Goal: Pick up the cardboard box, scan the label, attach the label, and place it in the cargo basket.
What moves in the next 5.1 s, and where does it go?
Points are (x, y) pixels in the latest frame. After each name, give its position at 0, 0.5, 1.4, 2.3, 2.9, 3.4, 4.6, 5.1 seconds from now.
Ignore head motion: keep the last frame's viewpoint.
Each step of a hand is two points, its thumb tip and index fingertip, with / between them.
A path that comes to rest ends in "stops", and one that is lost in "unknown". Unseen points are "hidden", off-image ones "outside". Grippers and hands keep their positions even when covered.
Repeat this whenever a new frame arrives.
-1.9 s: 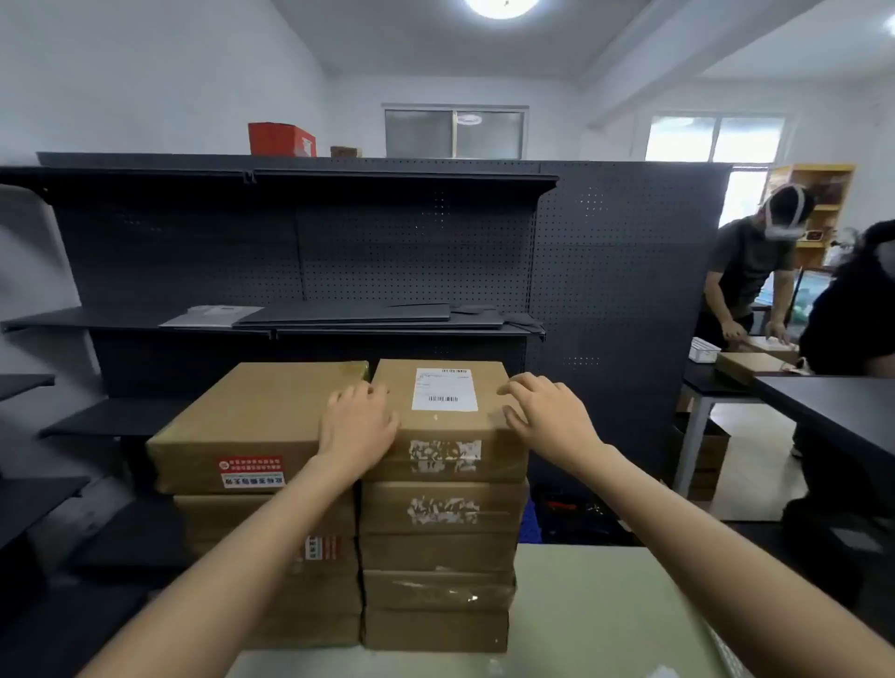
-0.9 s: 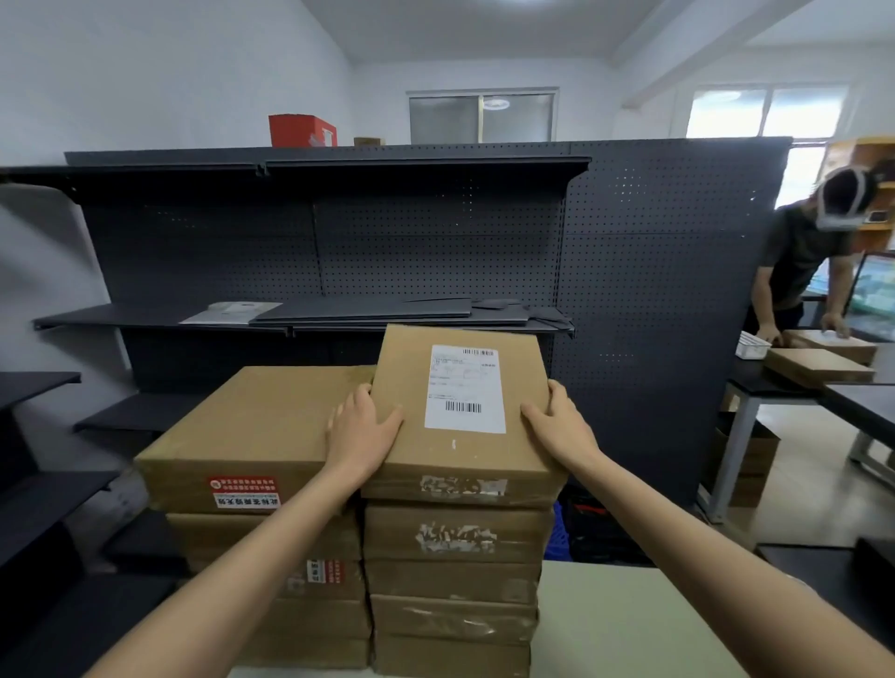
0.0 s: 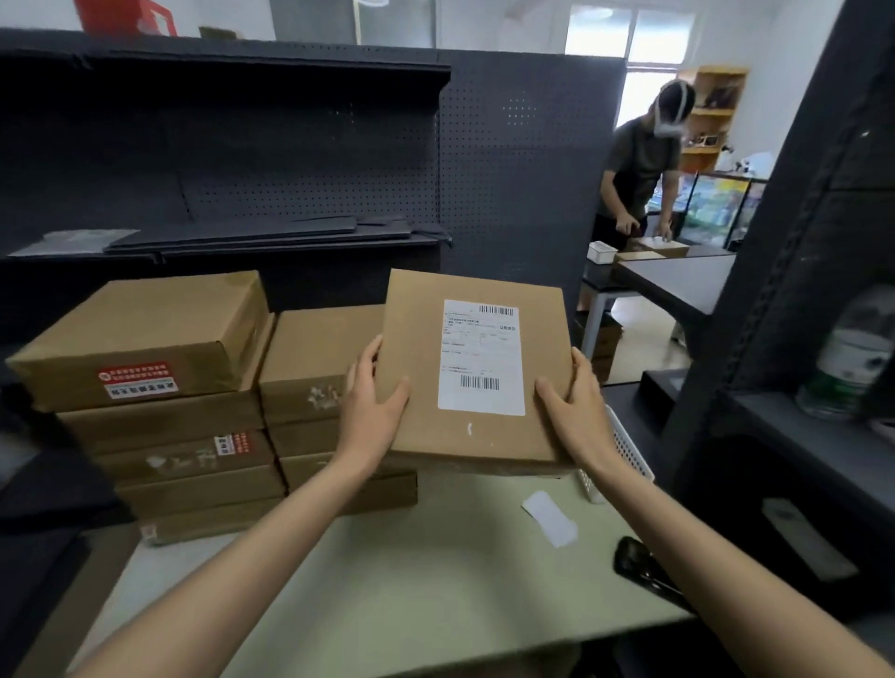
flat cardboard box with shipping label: (477, 369) (481, 540) (425, 562) (466, 562) (482, 574) (464, 538) (447, 515) (454, 526)
black handheld scanner: (649, 570) (649, 570) (649, 570) (652, 563) (644, 555) (579, 539) (543, 618) (591, 568)
left hand: (405, 374)/(378, 332) (424, 554)/(384, 508) (390, 580)/(350, 545) (431, 579)/(388, 561) (449, 598)/(399, 589) (432, 561)/(378, 531) (419, 543)/(373, 492) (417, 545)/(372, 505)
right hand: (538, 376)/(573, 344) (533, 536)/(559, 495) (471, 568)/(490, 530) (641, 582)/(658, 546) (631, 583)/(645, 558) (558, 551)/(570, 527) (520, 624)/(544, 603) (576, 595)/(587, 546)

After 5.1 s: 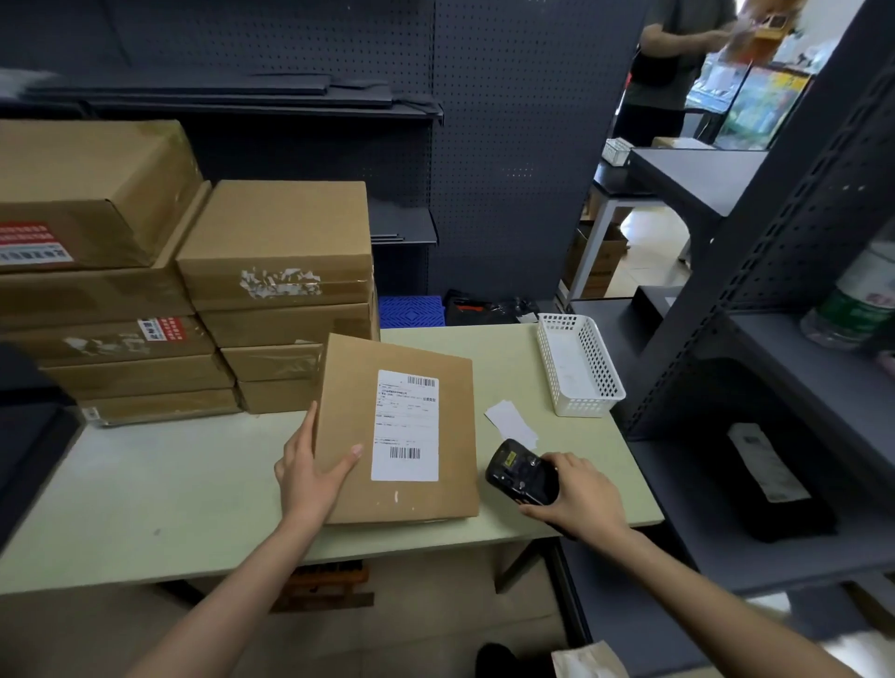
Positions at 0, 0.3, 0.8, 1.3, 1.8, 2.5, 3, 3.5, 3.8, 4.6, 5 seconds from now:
flat cardboard box with shipping label: (397, 431) (419, 447) (447, 456) stops
black handheld scanner: (534, 482) (569, 468) (584, 463) (588, 476) stops
white adhesive label: (510, 424) (510, 424) (510, 424) (510, 424) (510, 424) (494, 372) (484, 385) (481, 399) (483, 400) (482, 420) (473, 430)
left hand: (358, 446)/(312, 403) (382, 455)/(339, 427) (415, 464)/(371, 449) (411, 463)/(363, 450) (409, 465)/(357, 459) (478, 396)/(480, 402) (467, 402)/(469, 410) (455, 408)/(460, 410) (449, 404)/(456, 408) (470, 405)/(474, 411) (464, 410)/(466, 412)
right hand: (519, 503)/(539, 458) (556, 491)/(573, 452) (573, 486)/(582, 451) (526, 435)/(537, 419) (524, 425)/(533, 432) (505, 386)/(507, 394) (493, 400)/(497, 408) (499, 389)/(502, 395) (505, 394)/(498, 391) (497, 401)/(500, 413) (498, 405)/(499, 406)

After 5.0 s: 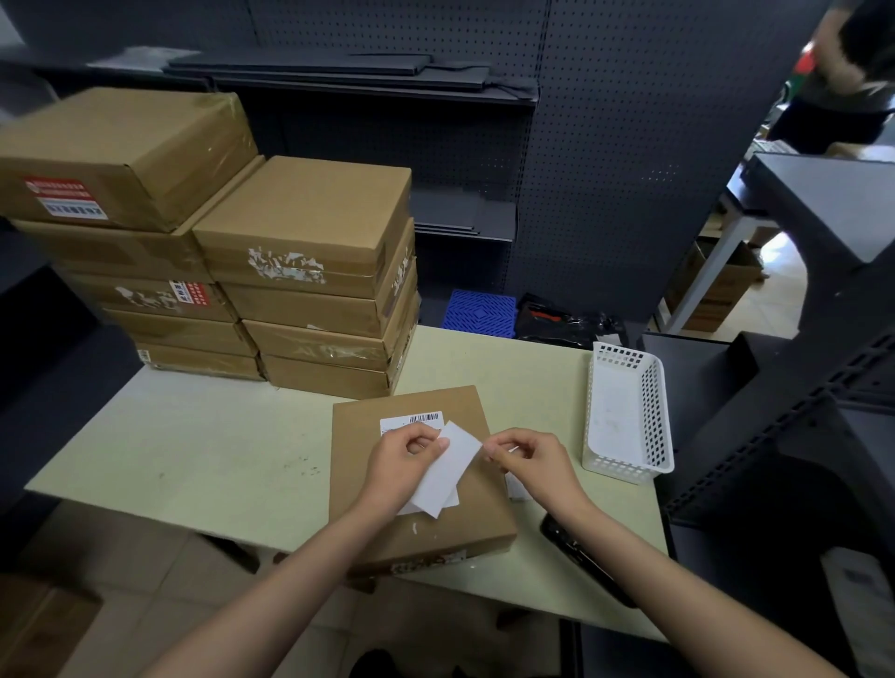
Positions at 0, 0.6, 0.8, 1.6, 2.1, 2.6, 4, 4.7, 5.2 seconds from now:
white adhesive label: (445, 468) (442, 470) (443, 469) (466, 459) (470, 421) (469, 406) (416, 398) stops
translucent label backing paper: hidden hidden hidden hidden (504, 438) (606, 437) (617, 448) stops
left hand: (444, 441)/(442, 446) (441, 442)/(439, 448) (441, 443)/(441, 448) (471, 452)/(477, 451) (445, 428)/(454, 425) (442, 409)/(450, 409) (392, 391)/(394, 389) (382, 386)/(390, 388) (371, 412)/(368, 393)
right hand: (483, 446)/(482, 448) (479, 449)/(479, 455) (480, 451)/(479, 455) (480, 449)/(478, 453) (536, 453)/(536, 455) (625, 443)/(621, 450) (443, 391)/(448, 399) (435, 398)/(444, 402) (445, 399)/(456, 397)

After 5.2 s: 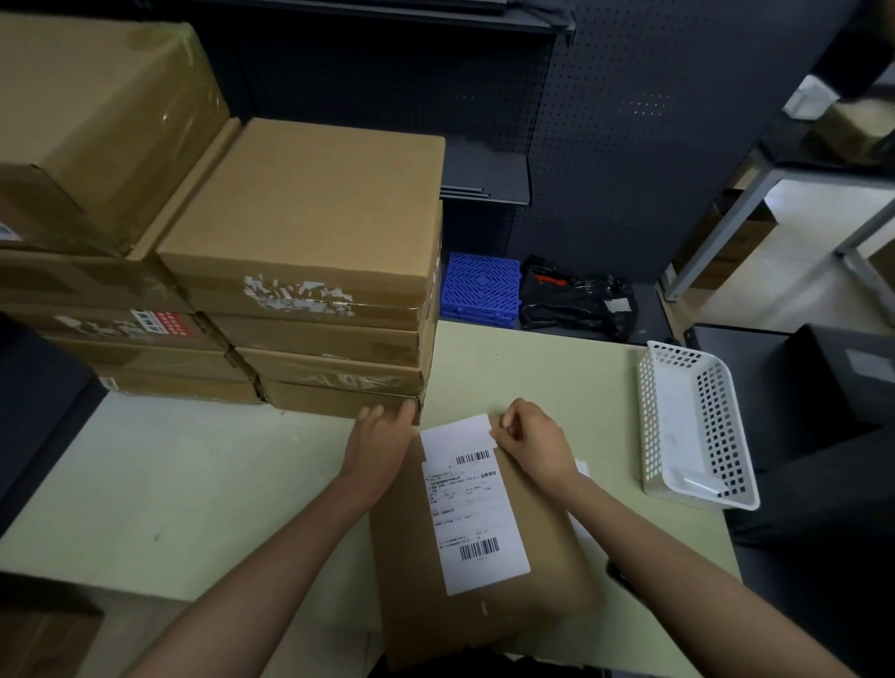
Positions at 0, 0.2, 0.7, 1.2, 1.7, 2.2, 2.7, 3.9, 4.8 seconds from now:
flat cardboard box with shipping label: (478, 535) (478, 535) (478, 535) (476, 532) (472, 547) (236, 660) outside hidden hidden
white adhesive label: (456, 438) (457, 437) (461, 439) (456, 440) (449, 454) (169, 518) hidden hidden hidden
left hand: (406, 447)/(402, 427) (424, 450)/(426, 426) (435, 457)/(432, 441) (403, 495)/(369, 461) (376, 557)/(362, 533) outside unknown
right hand: (495, 432)/(510, 430) (489, 452)/(491, 423) (478, 469)/(479, 428) (556, 490)/(561, 460) (545, 501)/(539, 484) (351, 515)/(340, 494) outside unknown

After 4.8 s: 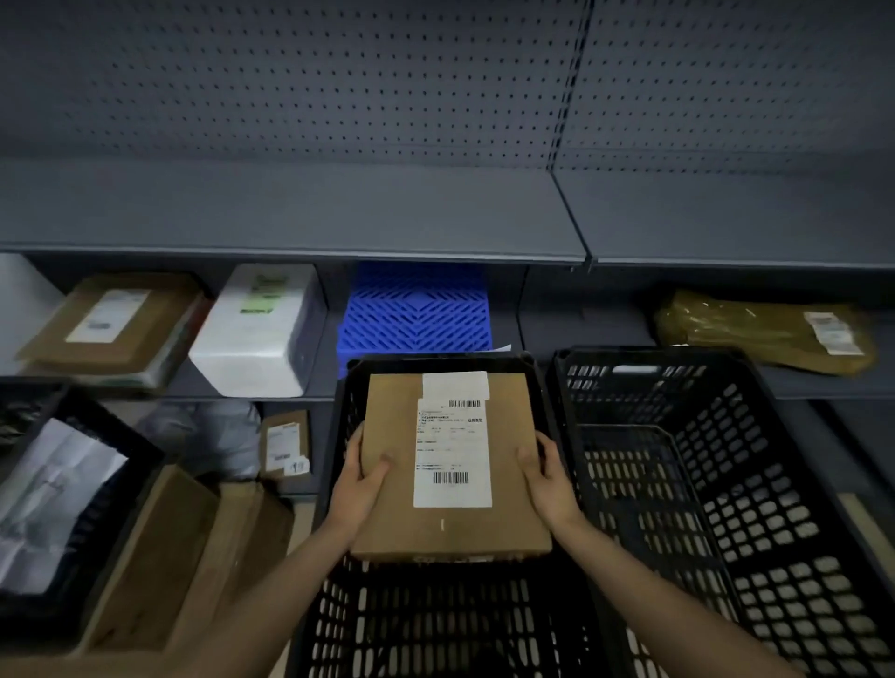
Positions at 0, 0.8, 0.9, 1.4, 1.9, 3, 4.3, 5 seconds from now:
white adhesive label: (454, 386) (444, 419) (446, 421) (446, 422) (446, 422) hidden hidden hidden
left hand: (391, 445)/(366, 420) (412, 474)/(375, 448) (410, 482)/(378, 450) (409, 476)/(385, 445) (432, 415)/(437, 379) outside unknown
right hand: (521, 444)/(533, 431) (494, 463)/(507, 455) (495, 466)/(508, 456) (496, 461)/(504, 451) (508, 409)/(497, 392) unknown

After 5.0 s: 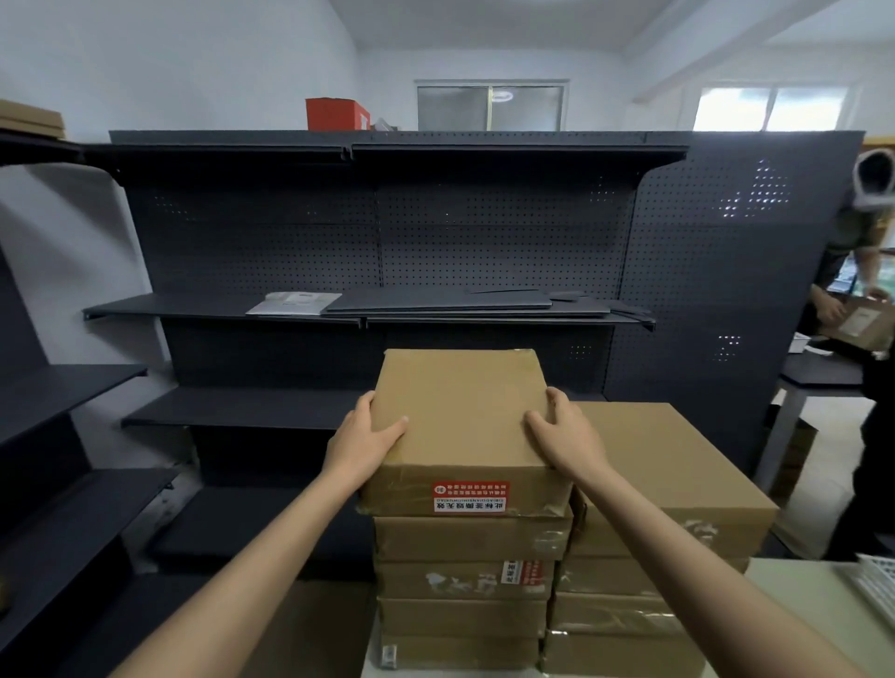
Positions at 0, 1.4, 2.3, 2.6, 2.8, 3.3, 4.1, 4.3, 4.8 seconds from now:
cardboard box with red sticker: (466, 431) outside outside outside outside outside outside outside outside
left hand: (406, 412)/(374, 386) outside outside outside outside outside outside outside outside
right hand: (527, 406)/(549, 381) outside outside outside outside outside outside/(837, 677) outside outside

